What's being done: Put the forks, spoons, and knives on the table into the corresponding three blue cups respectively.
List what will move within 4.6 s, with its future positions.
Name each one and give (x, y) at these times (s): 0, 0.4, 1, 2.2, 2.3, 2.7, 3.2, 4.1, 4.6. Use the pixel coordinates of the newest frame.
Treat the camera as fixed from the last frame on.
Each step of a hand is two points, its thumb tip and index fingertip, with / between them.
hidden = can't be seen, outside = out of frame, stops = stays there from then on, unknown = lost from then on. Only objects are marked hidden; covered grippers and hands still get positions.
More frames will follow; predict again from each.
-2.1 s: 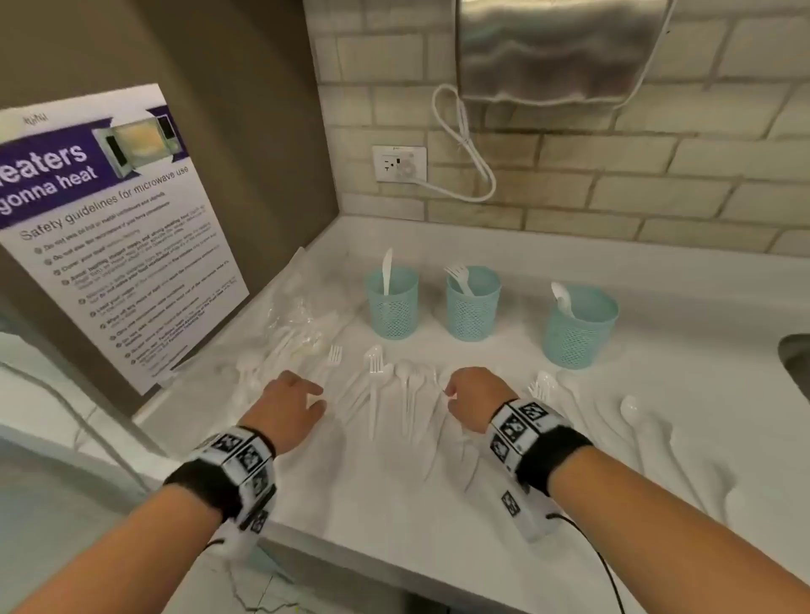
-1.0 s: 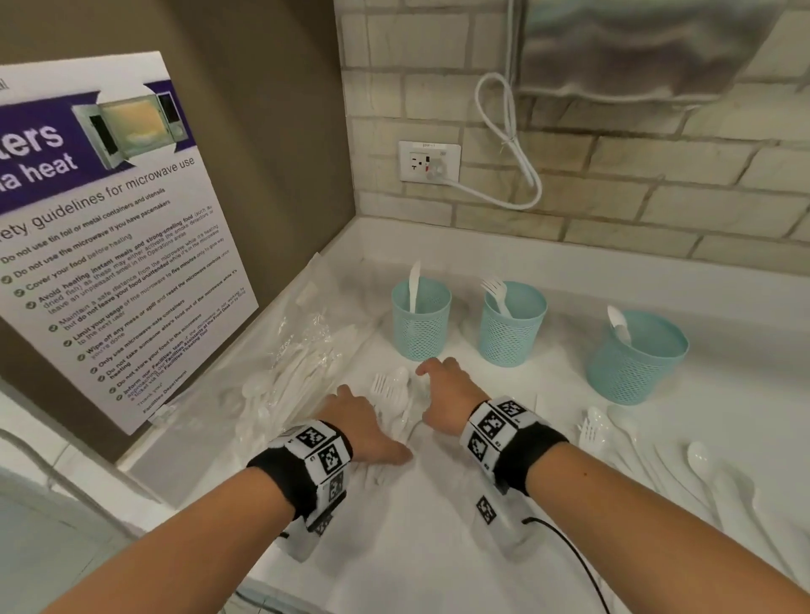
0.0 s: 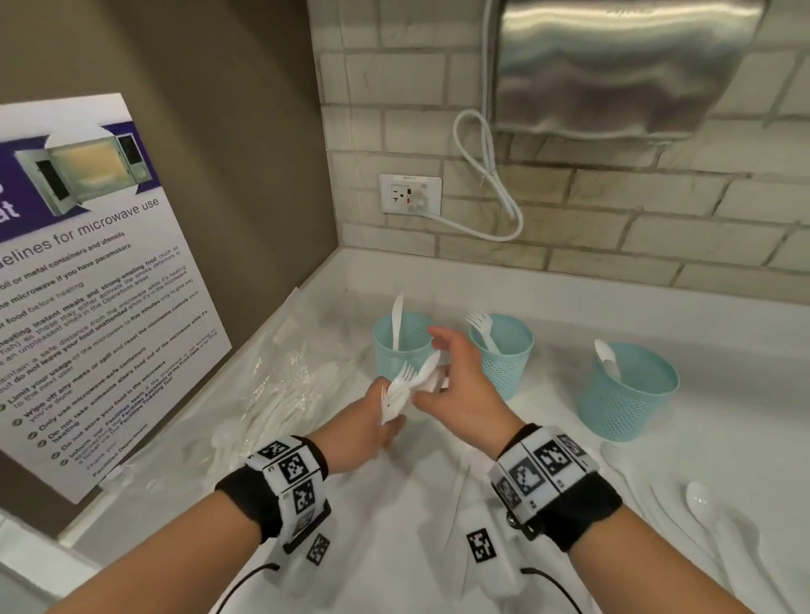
bunch of white plastic cutlery: (405, 387) (413, 388) (418, 351) (392, 319) (398, 318) (404, 325) (419, 315) (452, 311) (458, 322)
white plastic forks: hidden hidden hidden hidden (423, 304) (491, 323) (498, 290) (493, 321) (491, 336)
white plastic fork: hidden hidden hidden hidden hidden hidden hidden (464, 319) (520, 268)
left hand: (405, 418)/(403, 397) (433, 417)/(445, 407) (436, 371)/(442, 377) (410, 331)/(413, 355) (407, 325)/(418, 345) (412, 327)/(435, 335) (436, 322)/(456, 332) (464, 342)/(458, 323) (468, 331)/(467, 325)
right hand: (403, 390)/(426, 328) (415, 394)/(416, 334) (447, 340)/(443, 334) (410, 312)/(413, 322) (423, 309)/(418, 320) (517, 286)/(498, 276) (521, 258)/(521, 259) (448, 322)/(456, 310) (564, 221)/(571, 220)

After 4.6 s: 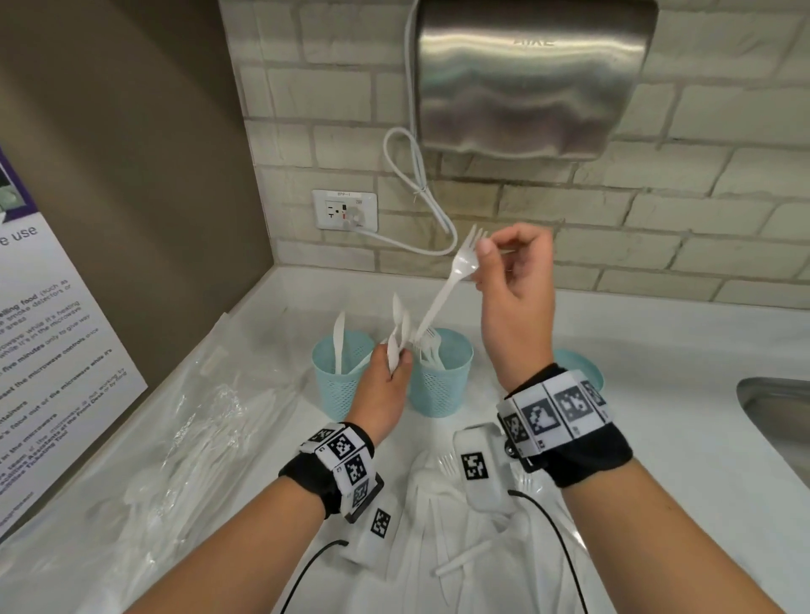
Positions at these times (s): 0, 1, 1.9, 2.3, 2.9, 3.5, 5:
bunch of white plastic cutlery: (397, 339) (516, 334) (559, 370) stops
bunch of white plastic cutlery: (449, 532) (449, 532) (449, 532) (449, 532) (453, 531) (461, 523) (423, 478)
left hand: (407, 348)/(407, 341) (500, 406)/(493, 392) (436, 505)/(390, 485) (449, 503)/(446, 471) (424, 484)/(441, 474) outside/(468, 599) (439, 554)/(398, 490)
right hand: (487, 239)/(493, 238) (494, 339)/(500, 350) (568, 354)/(594, 336) (525, 542)/(537, 518) (509, 547)/(510, 527) (514, 535)/(518, 515) (454, 497)/(456, 463)

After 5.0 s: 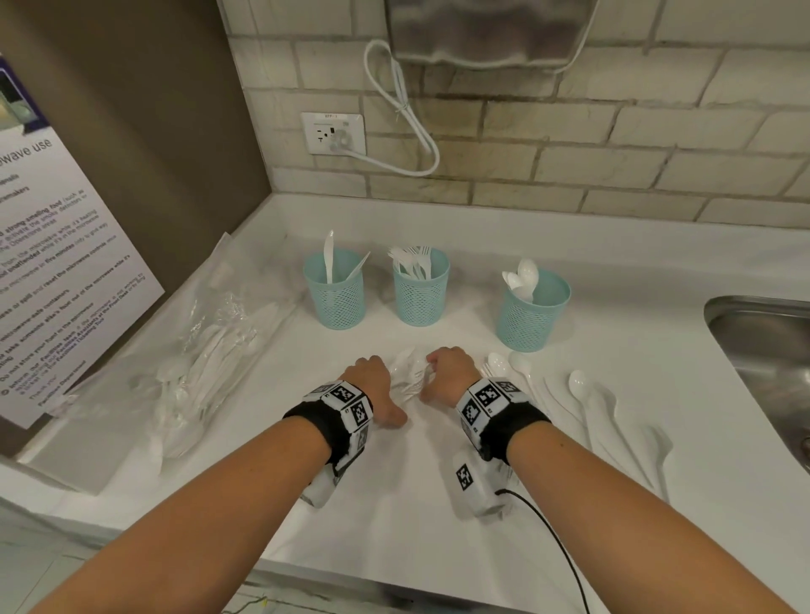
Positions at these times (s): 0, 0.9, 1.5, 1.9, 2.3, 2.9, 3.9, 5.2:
bunch of white plastic cutlery: (406, 377) (412, 355) (410, 308) (416, 304) (406, 302) (325, 276) (321, 257) (305, 256)
white plastic knife: hidden hidden hidden (429, 274) (424, 294) (396, 226) hidden hidden
left hand: (408, 423)/(378, 379) (397, 378)/(384, 357) (430, 326)/(431, 317) (434, 307)/(433, 308) (420, 287)/(430, 304) (341, 270)/(350, 279) (340, 263)/(343, 260) (312, 243)/(330, 259)
right hand: (424, 384)/(430, 360) (428, 351)/(440, 321) (409, 289)/(420, 242) (433, 281)/(425, 253) (438, 272)/(431, 259) (410, 195)/(397, 199) (329, 240)/(324, 230) (339, 175)/(337, 175)

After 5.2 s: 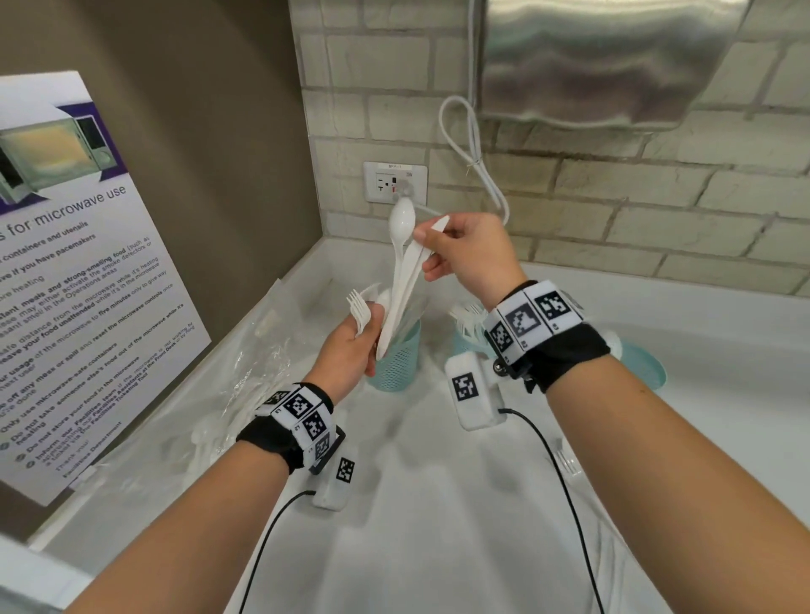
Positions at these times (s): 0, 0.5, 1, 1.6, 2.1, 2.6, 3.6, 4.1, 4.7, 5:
bunch of white plastic cutlery: (367, 314) (358, 290) (354, 295) (431, 315) (452, 301) (518, 316) (645, 363) hidden hidden hidden
bunch of white plastic cutlery: (738, 538) (738, 538) (738, 538) (738, 538) (738, 538) (738, 538) (738, 538) (759, 585) (714, 600) (703, 549)
white plastic knife: (413, 279) (398, 339) (395, 312) stops
white plastic forks: hidden hidden hidden (451, 289) (516, 270) (506, 289) (485, 326) stops
left hand: (378, 302)/(393, 319) (375, 289)/(378, 293) (367, 293)/(365, 280) (438, 321)/(432, 293) (453, 316)/(451, 302) (498, 341)/(506, 322) (616, 496)/(565, 514) (634, 519)/(596, 526) (647, 542)/(605, 534) (704, 606)/(585, 484)
right hand: (418, 234)/(414, 233) (400, 288)/(396, 290) (404, 269)/(411, 266) (431, 291)/(428, 303) (507, 271)/(506, 280) (509, 317)/(511, 300) (673, 364)/(683, 346) outside (683, 582)/(664, 545) (687, 512)/(658, 454)

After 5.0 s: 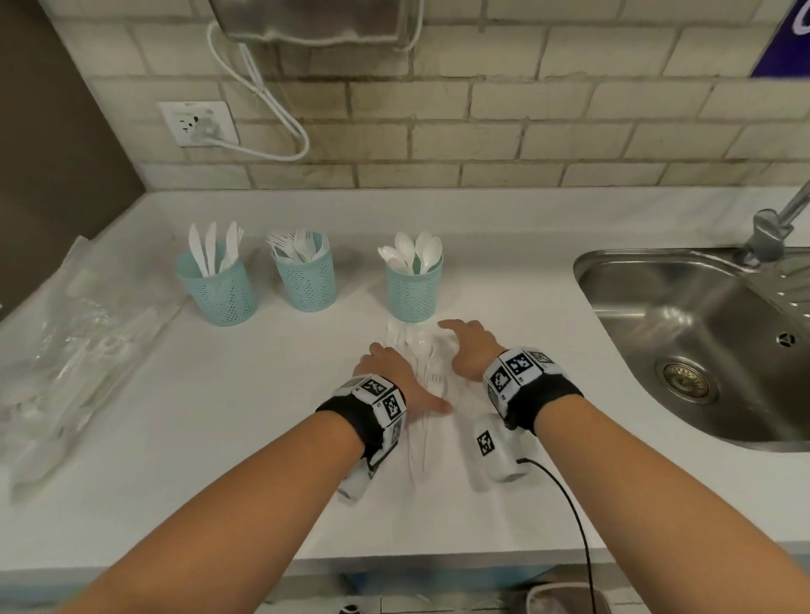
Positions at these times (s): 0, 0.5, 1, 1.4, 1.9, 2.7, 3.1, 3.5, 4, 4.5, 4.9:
bunch of white plastic cutlery: (424, 365) (388, 362) (367, 361) (356, 367) (344, 350) (242, 291) (202, 259) (173, 253) (153, 246) (87, 229) (88, 230)
white plastic knives: hidden hidden hidden hidden hidden hidden hidden hidden (238, 271) (205, 189) (184, 246)
left hand: (456, 411)/(392, 358) (383, 403)/(364, 360) (354, 410)/(338, 363) (348, 393)/(341, 374) (338, 377)/(333, 356) (302, 313)/(305, 308) (280, 281)/(285, 285) (261, 275)/(270, 278) (230, 257)/(249, 264) (163, 242)/(174, 244) (172, 243)/(172, 262)
right hand: (455, 355)/(443, 321) (401, 374)/(384, 349) (402, 378)/(382, 329) (374, 381)/(364, 357) (350, 372)/(364, 319) (290, 295)/(279, 267) (271, 237)/(271, 248) (269, 230)/(243, 238) (247, 216)/(231, 235) (211, 150)/(199, 160) (165, 188)/(165, 183)

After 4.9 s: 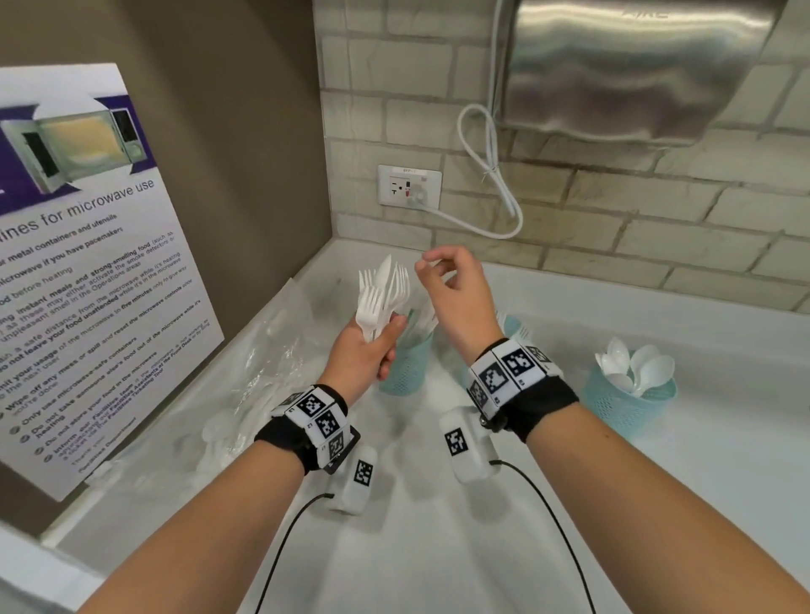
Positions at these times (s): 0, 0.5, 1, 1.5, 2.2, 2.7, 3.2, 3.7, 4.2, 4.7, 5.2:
bunch of white plastic cutlery: (377, 306) (390, 306) (360, 293) (395, 299) (414, 291) (436, 288) (458, 297) (459, 287) (461, 291) (485, 300) (654, 305)
white plastic knife: (383, 279) (403, 278) (452, 269) hidden hidden hidden hidden hidden hidden hidden hidden
white plastic forks: hidden hidden hidden hidden (465, 284) (523, 233) (510, 276) (555, 276) (545, 267) (514, 332) (514, 332)
left hand: (404, 315)/(398, 334) (404, 304)/(412, 338) (372, 295)/(382, 323) (402, 296)/(418, 326) (428, 297)/(421, 295) (443, 306)/(431, 307) (464, 316)/(459, 314) (464, 302)/(459, 291) (468, 319)/(462, 298) (486, 321)/(477, 309) (630, 354)/(612, 341)
right hand: (422, 262)/(420, 256) (410, 280)/(409, 281) (468, 233)/(459, 231) (423, 289)/(409, 303) (426, 272)/(430, 283) (502, 234)/(501, 228) (470, 285)/(469, 292) (538, 280)/(540, 272) (525, 273)/(513, 276) (512, 278)/(514, 266) (655, 294)/(654, 311)

